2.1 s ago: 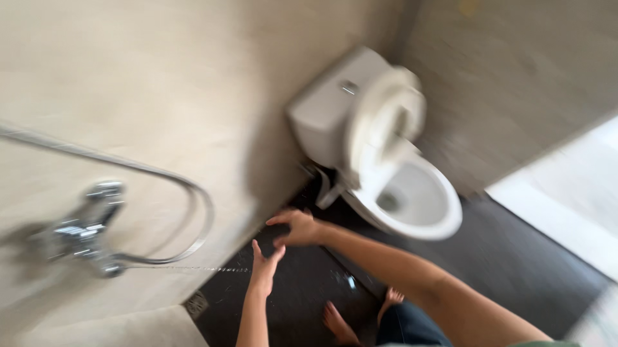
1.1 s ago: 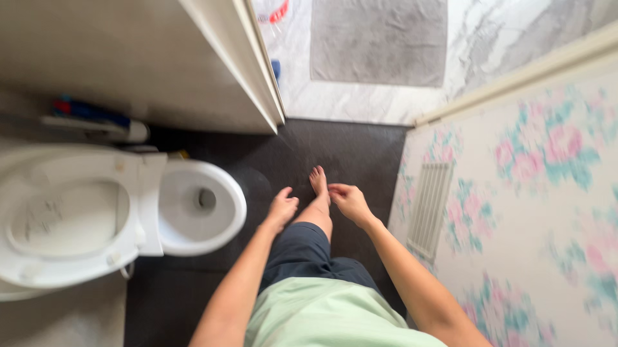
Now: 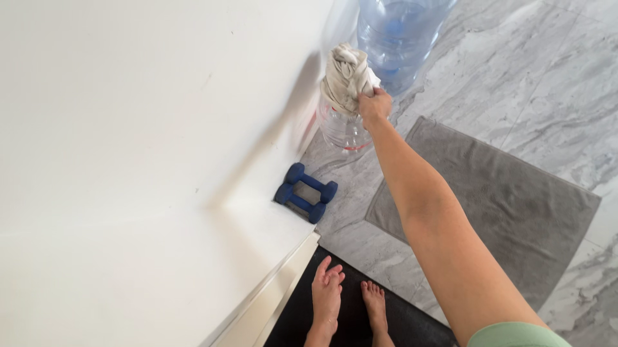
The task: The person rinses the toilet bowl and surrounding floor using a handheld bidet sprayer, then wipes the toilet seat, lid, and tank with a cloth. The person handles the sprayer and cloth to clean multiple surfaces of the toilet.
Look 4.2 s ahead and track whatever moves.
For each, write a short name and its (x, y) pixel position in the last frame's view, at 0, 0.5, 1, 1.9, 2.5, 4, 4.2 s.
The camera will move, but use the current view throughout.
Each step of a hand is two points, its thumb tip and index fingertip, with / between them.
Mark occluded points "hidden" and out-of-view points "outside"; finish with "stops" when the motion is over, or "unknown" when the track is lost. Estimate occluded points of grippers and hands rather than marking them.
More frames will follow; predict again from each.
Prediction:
off-white cleaning cloth: (348, 79) (333, 146) outside outside outside outside outside
left hand: (337, 269)/(332, 257) (303, 262)/(307, 244) outside outside outside outside outside
right hand: (361, 93)/(376, 87) (374, 156)/(361, 134) outside outside outside outside outside

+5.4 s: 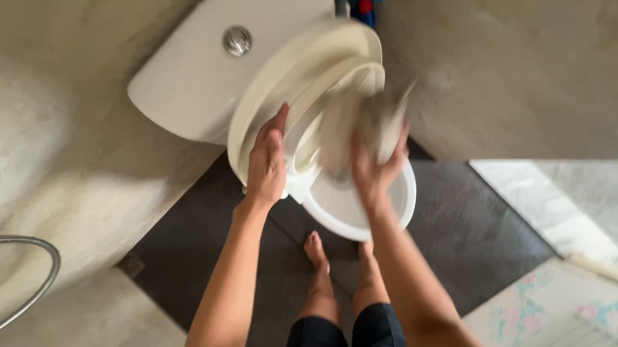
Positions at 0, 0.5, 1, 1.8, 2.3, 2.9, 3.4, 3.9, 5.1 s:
off-white cleaning cloth: (359, 125) (313, 161) (372, 86) (337, 155) (372, 96) (269, 173) (394, 107) (314, 257) (339, 220)
cream toilet seat ring: (323, 120) (343, 107) (319, 113) (332, 96) (326, 115) (326, 99) (323, 95) (338, 90) (320, 87)
left hand: (268, 130)/(280, 103) (298, 110)/(290, 81) (329, 65)/(330, 34) (329, 56)/(334, 20) (329, 38)/(325, 43) (332, 76)/(326, 54) (317, 68)/(321, 49) (329, 57)/(322, 42) (325, 54)/(315, 58)
right hand: (355, 125)/(378, 103) (298, 176)/(303, 138) (364, 101)/(374, 78) (326, 161)/(342, 145) (346, 123)/(358, 104) (274, 205)/(277, 185) (371, 121)/(398, 109) (316, 242)/(320, 217) (346, 225)/(354, 217)

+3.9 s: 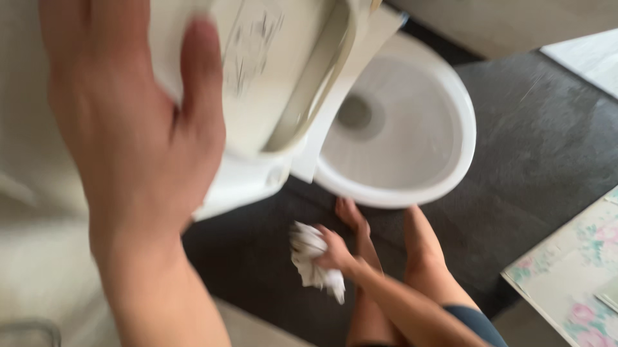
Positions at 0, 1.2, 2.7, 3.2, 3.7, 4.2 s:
off-white cleaning cloth: (312, 258) (331, 208) (229, 212) (343, 71) outside (285, 69)
cream toilet seat ring: (261, 67) (240, 64) (249, 116) (262, 101) (256, 92) (233, 131)
left hand: (146, 63)/(130, 14) (157, 41)/(166, 40) (101, 139)/outside (147, 105)/outside (140, 111)/outside (159, 173)/(154, 19)
right hand: (310, 241)/(309, 208) (341, 211)/(349, 199) (231, 234)/(235, 206) (333, 74)/(341, 55) (332, 6)/outside (265, 99)/(310, 32)

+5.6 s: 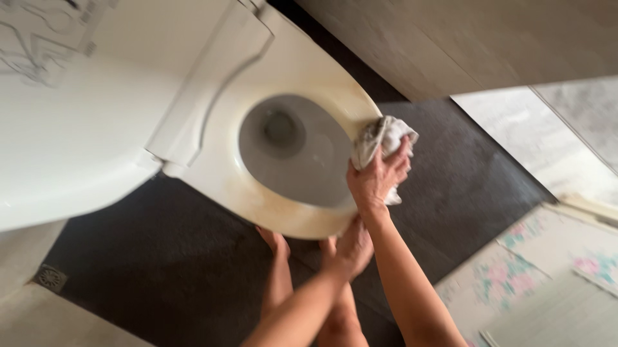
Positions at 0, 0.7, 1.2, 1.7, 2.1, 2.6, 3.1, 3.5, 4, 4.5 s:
off-white cleaning cloth: (383, 145) (225, 117) (279, 215) (381, 136) (235, 192) (182, 197) (146, 183) outside outside outside
white toilet lid: (82, 101) (82, 101) (82, 101) (82, 101) (82, 101) (82, 101) (82, 101) (82, 101) (82, 101) (14, 62)
left hand: (365, 235)/(372, 213) (286, 216)/(282, 209) (235, 218)/(215, 201) (258, 213)/(235, 201) (224, 221)/(234, 215) (188, 232)/(194, 224) (88, 247)/(98, 223) (72, 264)/(73, 222) outside outside
right hand: (359, 159)/(386, 130) (224, 148)/(217, 119) (278, 253)/(266, 233) (369, 166)/(364, 149) (238, 211)/(227, 194) (195, 200)/(188, 175) (141, 186)/(167, 147) outside outside outside

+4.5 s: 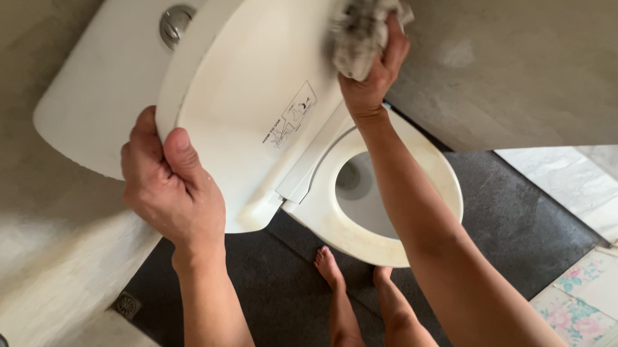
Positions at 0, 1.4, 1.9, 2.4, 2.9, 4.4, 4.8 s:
off-white cleaning cloth: (365, 37) (240, 184) (341, 98) (364, 89) (265, 200) (289, 143) (325, 164)
white toilet lid: (261, 106) (260, 102) (246, 109) (279, 97) (265, 117) (368, 166) (368, 166)
left hand: (181, 138)/(173, 118) (200, 127)/(193, 94) (190, 152)/(173, 111) (196, 164)/(180, 125) (199, 164)/(161, 118) (412, 260)/(407, 245) (286, 196)/(279, 185)
right hand: (339, 49)/(354, 30) (275, 148)/(307, 132) (314, 106)/(349, 87) (361, 82)/(362, 77) (267, 234)/(263, 216) (284, 164)/(273, 140) (335, 168)/(326, 164)

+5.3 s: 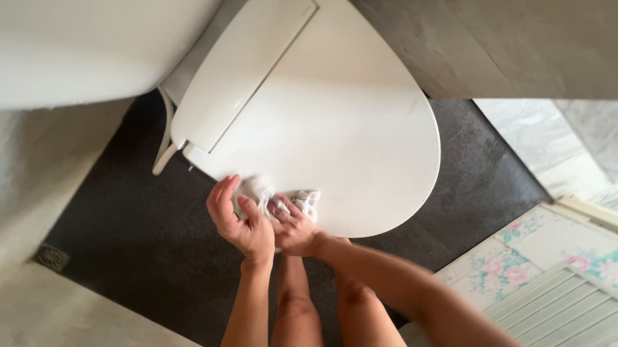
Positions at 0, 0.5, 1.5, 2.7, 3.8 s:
off-white cleaning cloth: (278, 200) (376, 136) (429, 208) (400, 187) (328, 142)
left hand: (240, 200)/(235, 180) (286, 223)/(290, 205) (402, 220)/(408, 208) (304, 232)/(287, 223) (310, 235)/(298, 224)
right hand: (278, 230)/(267, 206) (371, 155)/(362, 139) (413, 224)/(448, 197) (389, 210)/(401, 178) (313, 158)/(322, 137)

